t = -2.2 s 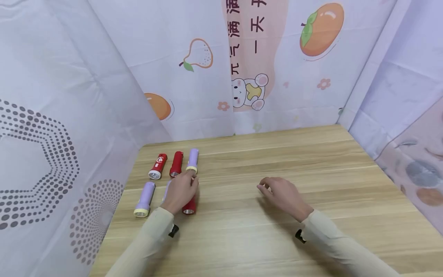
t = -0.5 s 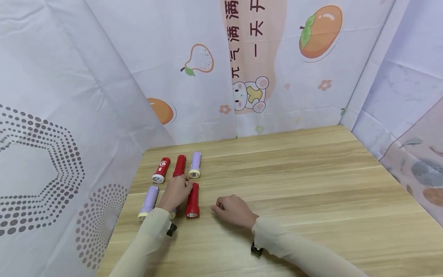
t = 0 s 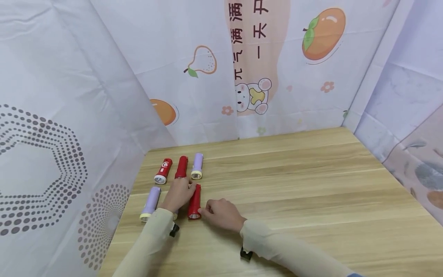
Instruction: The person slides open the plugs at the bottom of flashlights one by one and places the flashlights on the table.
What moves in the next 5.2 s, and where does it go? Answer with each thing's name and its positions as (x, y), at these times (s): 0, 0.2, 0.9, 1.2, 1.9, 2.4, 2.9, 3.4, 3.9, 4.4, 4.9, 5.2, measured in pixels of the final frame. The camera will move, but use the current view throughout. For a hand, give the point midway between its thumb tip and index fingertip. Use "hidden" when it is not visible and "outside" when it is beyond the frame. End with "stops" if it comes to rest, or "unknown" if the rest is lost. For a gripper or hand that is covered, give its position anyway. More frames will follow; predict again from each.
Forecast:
plain red flashlight: (195, 202) (195, 202) (195, 201) (195, 201) (197, 199) (195, 197) (196, 197) (198, 196) (202, 197) (208, 196) (215, 195) (219, 195)
left hand: (191, 187) (191, 188) (193, 188) (195, 188) (195, 186) (193, 183) (192, 182) (195, 182) (199, 183) (204, 182) (209, 181) (213, 180)
right hand: (202, 216) (199, 216) (193, 215) (193, 214) (195, 214) (195, 210) (196, 210) (199, 209) (203, 210) (209, 209) (215, 208) (219, 208)

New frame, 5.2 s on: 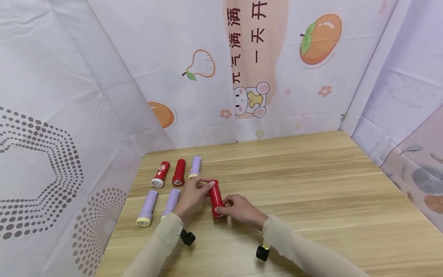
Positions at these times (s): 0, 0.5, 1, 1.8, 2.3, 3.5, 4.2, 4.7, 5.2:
plain red flashlight: (217, 199) (220, 198) (223, 197) (228, 196) (235, 196) (246, 197) (246, 197) (247, 198) (251, 200)
left hand: (210, 184) (214, 183) (217, 182) (223, 181) (228, 181) (239, 183) (241, 183) (244, 184) (249, 191)
right hand: (216, 212) (220, 211) (223, 210) (229, 207) (235, 208) (246, 210) stops

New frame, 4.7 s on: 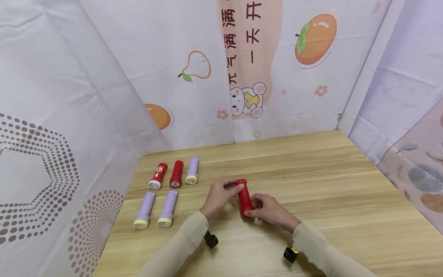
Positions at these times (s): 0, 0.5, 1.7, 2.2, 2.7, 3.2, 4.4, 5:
left hand: (241, 185) (246, 192) (247, 195) stops

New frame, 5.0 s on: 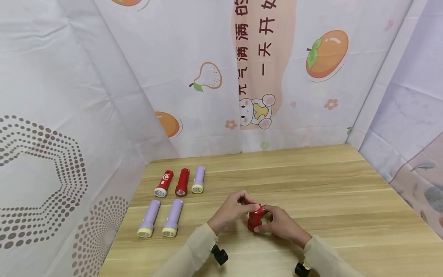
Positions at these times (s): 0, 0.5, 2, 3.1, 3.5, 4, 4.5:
left hand: (255, 208) (256, 208) (255, 211) (253, 207) (248, 202) (248, 198) (250, 196)

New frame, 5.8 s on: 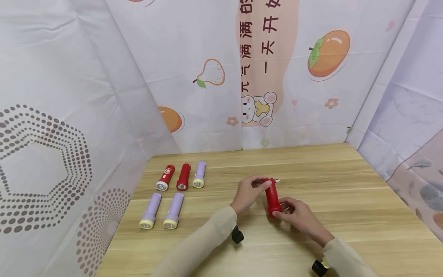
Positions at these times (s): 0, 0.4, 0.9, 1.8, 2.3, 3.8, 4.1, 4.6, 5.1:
plain red flashlight: (272, 197) (280, 195) (287, 194) (301, 191) (309, 190) (313, 185) stops
left hand: (269, 182) (277, 179) (284, 179) (298, 177) (306, 177) (308, 175) (307, 176) (308, 179) (309, 181)
right hand: (274, 211) (281, 207) (289, 206) (303, 202) (310, 202) (316, 195) (316, 194) stops

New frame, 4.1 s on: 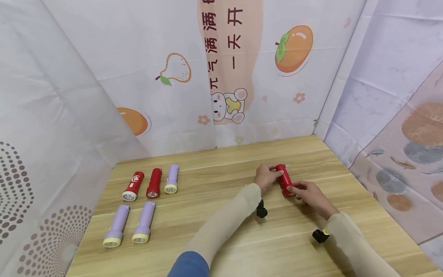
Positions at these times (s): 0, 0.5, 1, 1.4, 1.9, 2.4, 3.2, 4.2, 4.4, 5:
left hand: (281, 171) (282, 174) (282, 176) (281, 176) (273, 177) (261, 177) (240, 183) (225, 201) (224, 201) (216, 194)
right hand: (289, 188) (289, 186) (289, 185) (291, 184) (294, 180) (286, 181) (260, 191) (239, 206) (237, 208) (233, 211)

